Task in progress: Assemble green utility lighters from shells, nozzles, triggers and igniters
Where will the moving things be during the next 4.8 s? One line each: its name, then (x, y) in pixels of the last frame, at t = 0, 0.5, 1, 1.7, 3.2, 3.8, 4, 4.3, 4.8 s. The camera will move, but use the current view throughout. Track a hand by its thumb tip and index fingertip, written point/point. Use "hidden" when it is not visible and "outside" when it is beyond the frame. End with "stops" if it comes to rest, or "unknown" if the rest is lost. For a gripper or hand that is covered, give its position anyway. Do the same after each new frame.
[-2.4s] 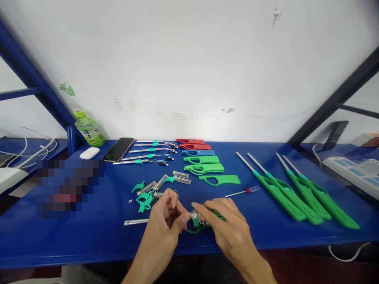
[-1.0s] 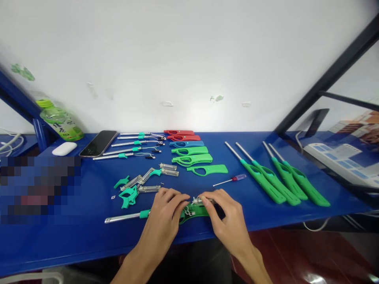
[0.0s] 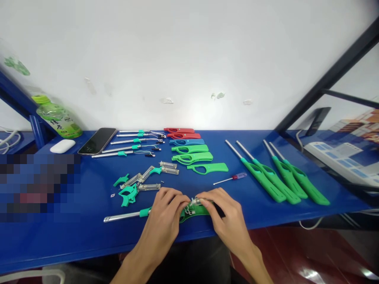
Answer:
left hand: (182, 199)/(190, 203) (182, 199)/(190, 204) (182, 200)/(188, 201) (181, 201)/(190, 200) (181, 215)/(188, 204) (178, 215)/(191, 205) (169, 220)/(196, 207) (168, 220)/(197, 209) (176, 210)/(185, 197)

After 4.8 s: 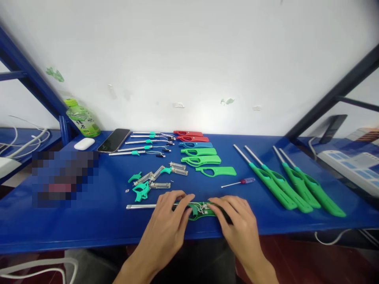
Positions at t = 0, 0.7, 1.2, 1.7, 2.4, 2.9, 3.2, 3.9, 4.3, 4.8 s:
left hand: (186, 208)/(194, 196) (130, 184)/(132, 181) (123, 177)/(129, 173) (115, 178)/(123, 174) (150, 200)/(163, 195) (180, 208)/(188, 203) (182, 205)/(188, 204) stops
right hand: (214, 204)/(210, 203) (226, 201)/(223, 199) (231, 183)/(226, 174) (223, 176)/(224, 171) (222, 176)/(222, 173) (221, 178)/(223, 176) (215, 180)/(215, 169) (200, 206)/(197, 209) (199, 206)/(196, 207) (200, 207)/(195, 206)

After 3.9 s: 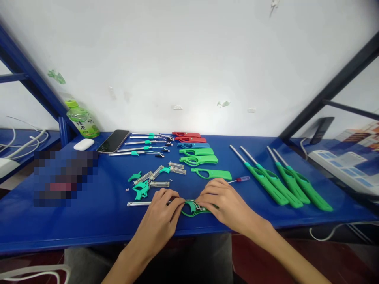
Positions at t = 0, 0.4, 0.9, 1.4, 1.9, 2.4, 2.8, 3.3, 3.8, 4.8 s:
green lighter shell half: (213, 174) (213, 174) (213, 174) (213, 174) (213, 174) (212, 174) (210, 172) (198, 204) (196, 207) (196, 207)
left hand: (180, 202)/(186, 203) (181, 202)/(185, 202) (180, 202)/(185, 203) (180, 202)/(186, 202) (181, 202)/(186, 202) (181, 202)/(186, 201) (180, 203)/(186, 201) (172, 203)/(180, 190) (172, 204)/(182, 198) (169, 204)/(182, 201)
right hand: (197, 203)/(195, 206) (197, 203)/(194, 205) (197, 204)/(193, 204) (197, 203)/(191, 204) (199, 205)/(190, 206) (216, 178)/(211, 170) (223, 176)/(210, 170) (217, 204)/(200, 197) (214, 207)/(197, 199) (209, 213)/(194, 200)

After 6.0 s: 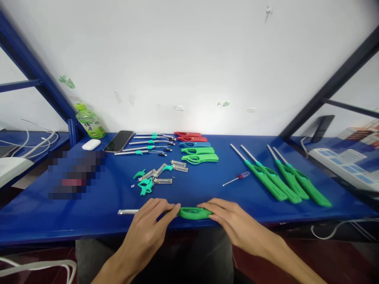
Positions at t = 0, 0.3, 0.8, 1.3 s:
green utility lighter body with metal nozzle: (186, 214) (188, 219) (189, 221) (186, 210)
green lighter shell half: (197, 211) (199, 216) (203, 219) (197, 207)
left hand: (167, 210)/(182, 206) (167, 219)/(184, 215) (173, 220)/(188, 213) (175, 212)/(185, 201)
right hand: (212, 215)/(197, 207) (215, 215)/(201, 217) (218, 227)/(208, 217) (206, 212)/(194, 198)

